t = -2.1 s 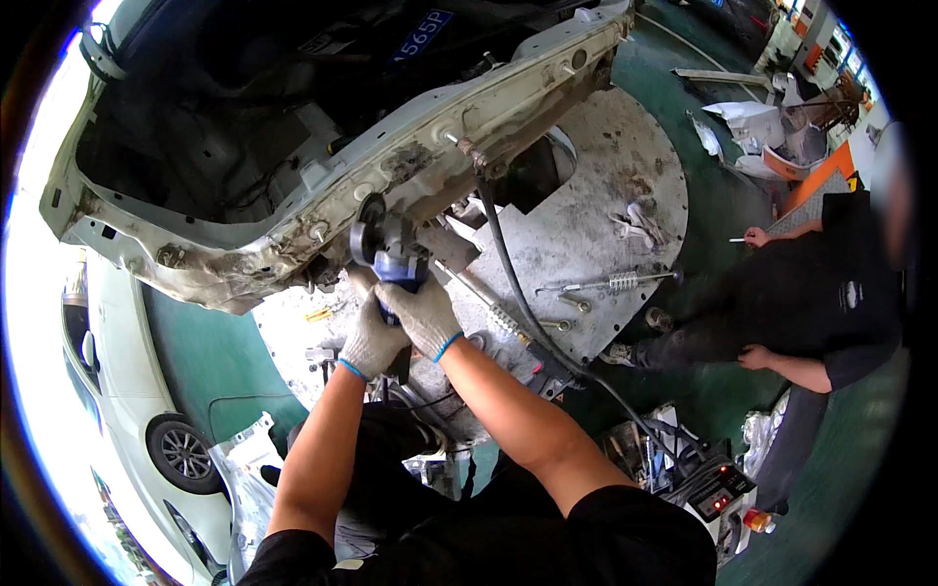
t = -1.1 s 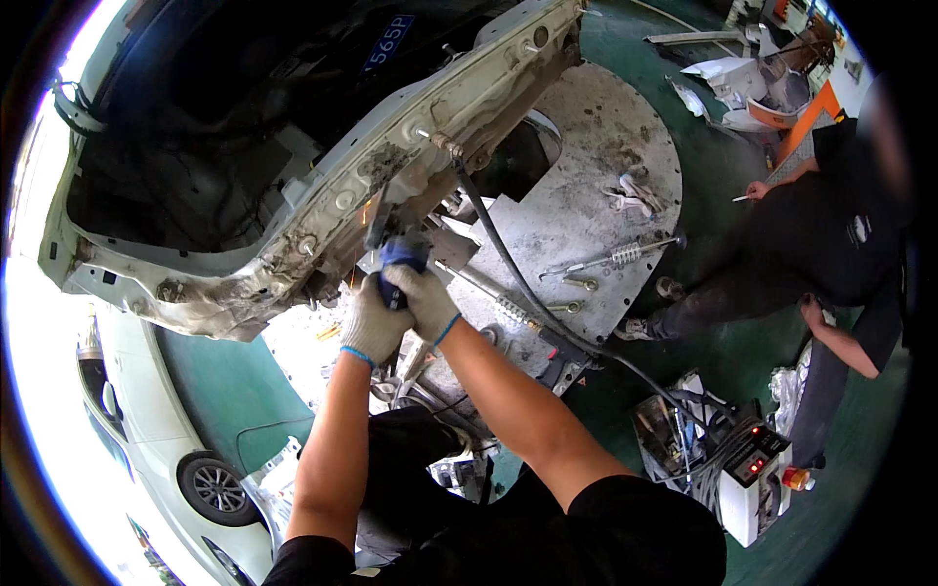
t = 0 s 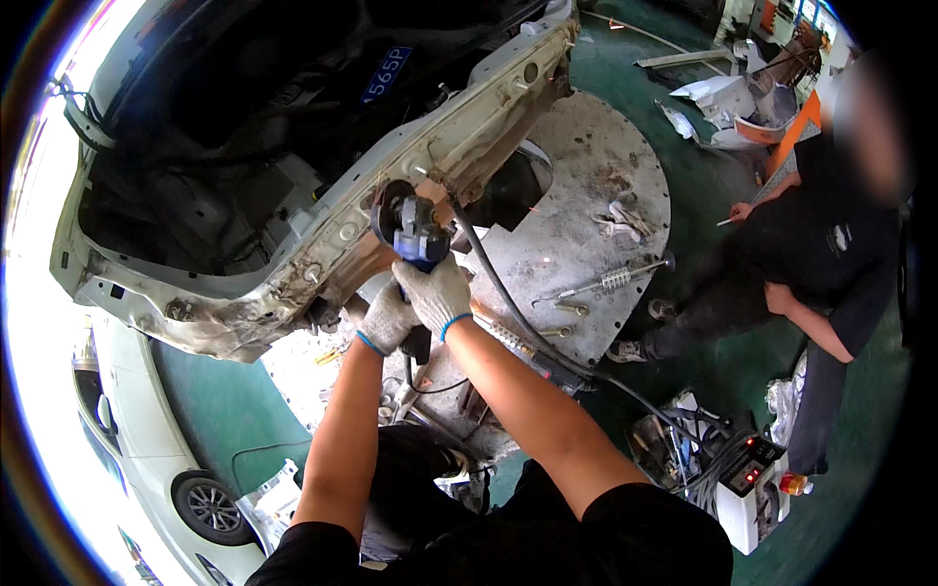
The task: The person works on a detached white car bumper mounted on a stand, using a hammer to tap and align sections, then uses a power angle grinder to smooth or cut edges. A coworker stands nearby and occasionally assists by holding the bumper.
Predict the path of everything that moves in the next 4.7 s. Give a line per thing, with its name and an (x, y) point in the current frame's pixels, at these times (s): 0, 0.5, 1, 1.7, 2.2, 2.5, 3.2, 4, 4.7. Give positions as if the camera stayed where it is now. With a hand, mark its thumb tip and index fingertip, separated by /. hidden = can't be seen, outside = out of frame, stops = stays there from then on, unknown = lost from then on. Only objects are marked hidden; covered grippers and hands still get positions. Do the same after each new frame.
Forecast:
blue angle grinder: (421, 256) (417, 263) (437, 242) (445, 235) (453, 231) (453, 233) (424, 232) (428, 246) (421, 259)
left hand: (438, 310)/(424, 276) (450, 308)/(429, 274) (475, 282)/(449, 255) (484, 278)/(462, 254) (494, 270)/(480, 254) (492, 278)/(477, 261) (460, 284)/(439, 253) (466, 290)/(439, 261) (468, 294)/(439, 266)
right hand: (395, 270)/(428, 260) (400, 276)/(435, 254) (422, 257)/(442, 235) (429, 250)/(450, 237) (439, 248)/(464, 240) (438, 250)/(459, 246) (408, 246)/(429, 228) (411, 260)/(424, 251) (405, 272)/(430, 253)

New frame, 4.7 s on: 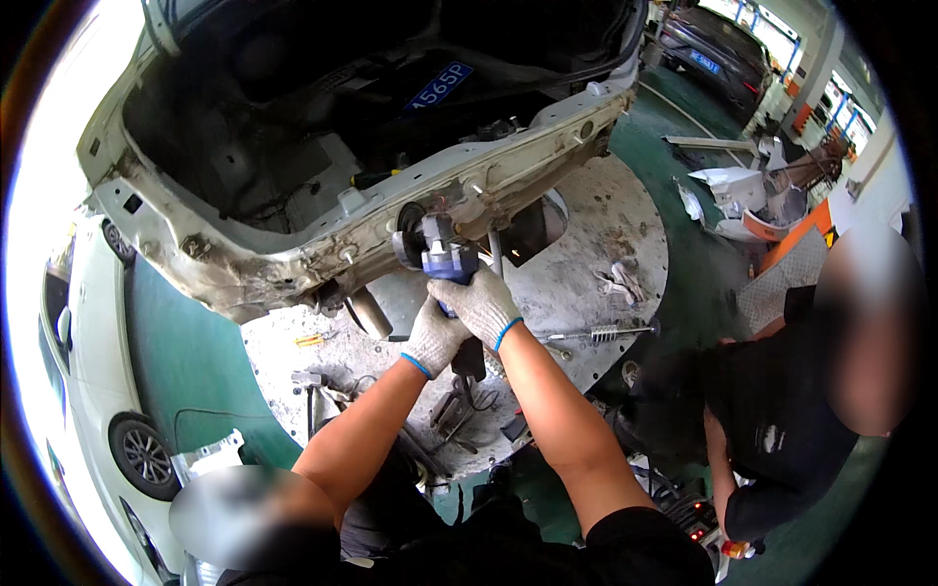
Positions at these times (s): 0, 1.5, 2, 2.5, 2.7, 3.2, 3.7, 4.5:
blue angle grinder: (450, 270) (401, 285) (445, 264) (424, 276) (413, 287) (425, 262) (427, 259) (430, 269)
left hand: (487, 313)/(462, 281) (412, 307)/(421, 290) (452, 285)/(460, 273) (436, 297)/(442, 288) (426, 309)/(434, 295) (437, 284)/(455, 265) (444, 277)/(462, 264) (445, 289)/(464, 269)
right hand: (435, 278)/(457, 267) (382, 308)/(424, 279) (418, 285)/(462, 261) (405, 302)/(439, 274) (401, 311)/(435, 282) (427, 294)/(460, 257) (442, 290)/(466, 250) (422, 299)/(461, 267)

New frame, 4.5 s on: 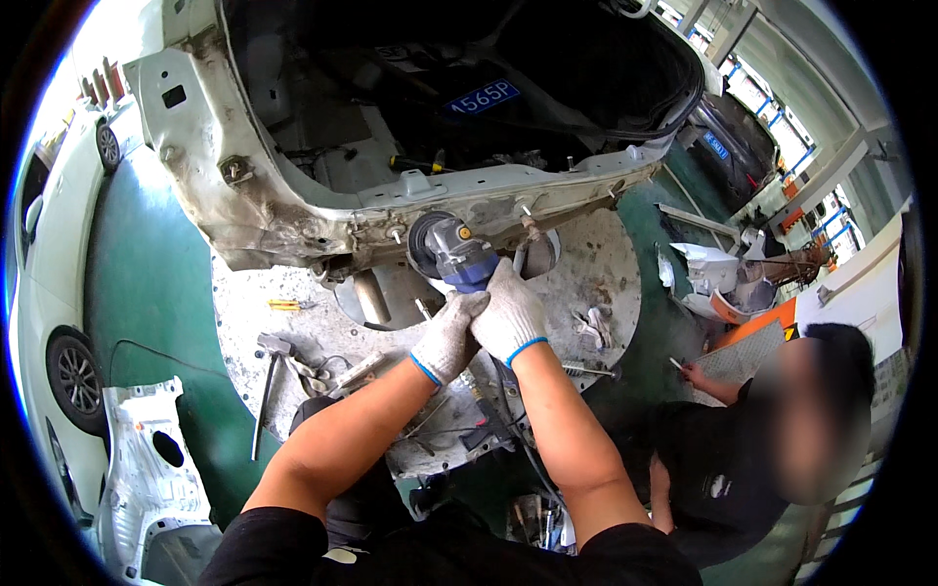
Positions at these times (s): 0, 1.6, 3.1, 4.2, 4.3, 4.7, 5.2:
blue angle grinder: (469, 271) (449, 278) (622, 311) (546, 256) (547, 252) (563, 249) (577, 251)
left hand: (482, 293)/(497, 280) (470, 298)/(470, 293) (519, 408)/(526, 400) (404, 181)/(389, 172) stops
right hand: (457, 297)/(497, 277) (428, 296)/(468, 280) (650, 288)/(628, 286) (533, 268)/(556, 253) (534, 264)/(555, 248) (548, 258)/(562, 250) (564, 255)/(567, 251)

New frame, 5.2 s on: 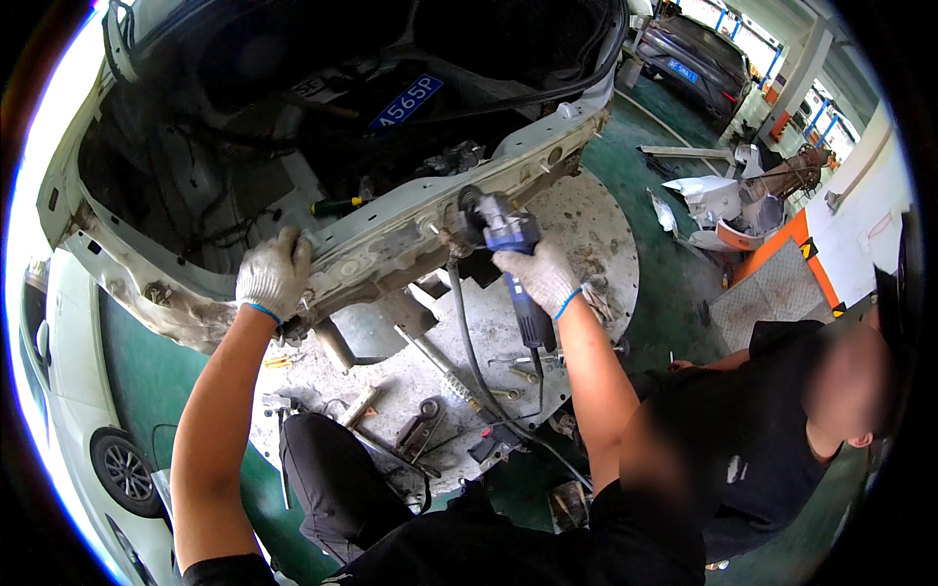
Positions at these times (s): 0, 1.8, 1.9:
blue angle grinder: (516, 249) (537, 262) (520, 291)
right hand: (499, 260)/(507, 252) (513, 280)/(517, 269) (501, 306)/(502, 287)

